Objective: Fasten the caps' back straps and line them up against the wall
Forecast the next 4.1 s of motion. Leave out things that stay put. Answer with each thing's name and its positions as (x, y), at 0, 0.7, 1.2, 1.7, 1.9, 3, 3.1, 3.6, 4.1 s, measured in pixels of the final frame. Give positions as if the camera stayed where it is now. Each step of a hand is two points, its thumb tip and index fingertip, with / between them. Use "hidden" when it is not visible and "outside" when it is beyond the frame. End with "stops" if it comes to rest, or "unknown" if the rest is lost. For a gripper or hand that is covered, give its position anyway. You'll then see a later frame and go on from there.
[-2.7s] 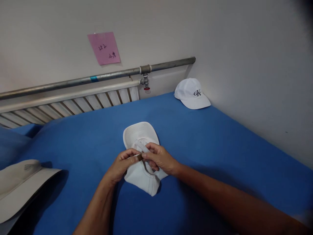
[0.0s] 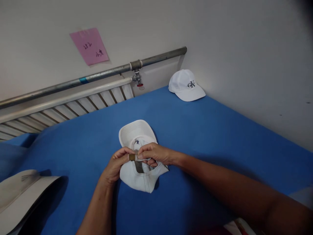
left hand: (133, 155)/(132, 154) (134, 153)/(133, 152) (133, 157)/(132, 154) (133, 162)/(132, 157) (133, 162)/(132, 156) (124, 152)/(131, 156) (125, 154)/(131, 157) (125, 155)/(131, 158) (129, 161)/(131, 161)
right hand: (137, 158)/(139, 158) (137, 155)/(138, 155) (140, 159)/(138, 152) (141, 164)/(138, 156) (142, 164)/(140, 156) (141, 163)/(140, 157) (141, 164)/(139, 160) (139, 166)/(145, 167) (138, 165)/(145, 167)

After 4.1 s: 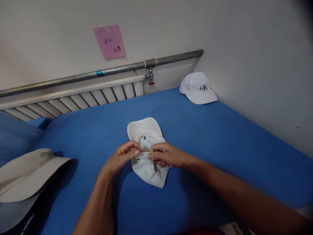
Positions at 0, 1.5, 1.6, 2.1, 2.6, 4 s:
left hand: (140, 151)/(140, 151) (139, 161)/(145, 154) (139, 163)/(144, 159) (142, 163)/(150, 160) (141, 155)/(145, 147) (150, 157)/(146, 148)
right hand: (148, 156)/(154, 159) (153, 160)/(146, 158) (154, 161)/(147, 160) (157, 155)/(147, 156) (157, 156)/(149, 159) (154, 161)/(155, 164)

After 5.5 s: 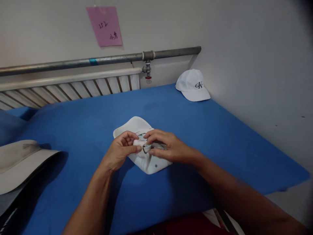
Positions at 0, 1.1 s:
left hand: (143, 147)/(137, 138) (145, 152)/(146, 145)

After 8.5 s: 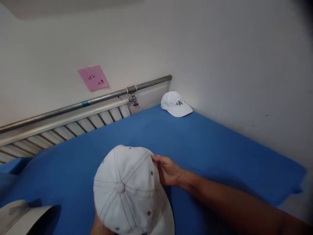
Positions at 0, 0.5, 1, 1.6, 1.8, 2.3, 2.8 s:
white cap with polo logo: (132, 193) (142, 187) (144, 182) (141, 182) (139, 185) (138, 182) (128, 180)
right hand: (150, 157)/(143, 161) (150, 148)/(148, 150) (151, 143)/(148, 143) (150, 142)/(145, 144) (148, 144)/(143, 148) (148, 145)/(146, 148) (146, 164)/(143, 163)

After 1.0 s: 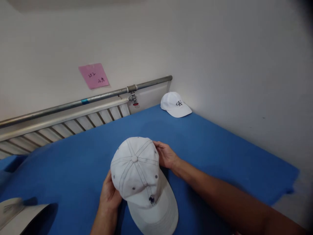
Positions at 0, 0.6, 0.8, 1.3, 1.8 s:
white cap with polo logo: (143, 181) (140, 181) (138, 184) (137, 181) (127, 179)
left hand: (118, 168)/(122, 163) (120, 167)/(124, 162) (118, 168)/(121, 161) (113, 167)/(115, 158) (102, 168)/(103, 158)
right hand: (151, 142)/(147, 142) (150, 141)/(145, 143) (147, 143)/(142, 147) (148, 144)/(145, 147) (145, 163)/(143, 162)

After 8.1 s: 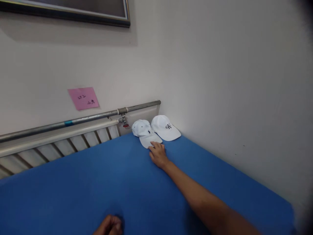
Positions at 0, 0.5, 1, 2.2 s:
right hand: (151, 153)/(147, 149) (136, 194)/(132, 193) (136, 202)/(131, 204) (133, 202)/(129, 204)

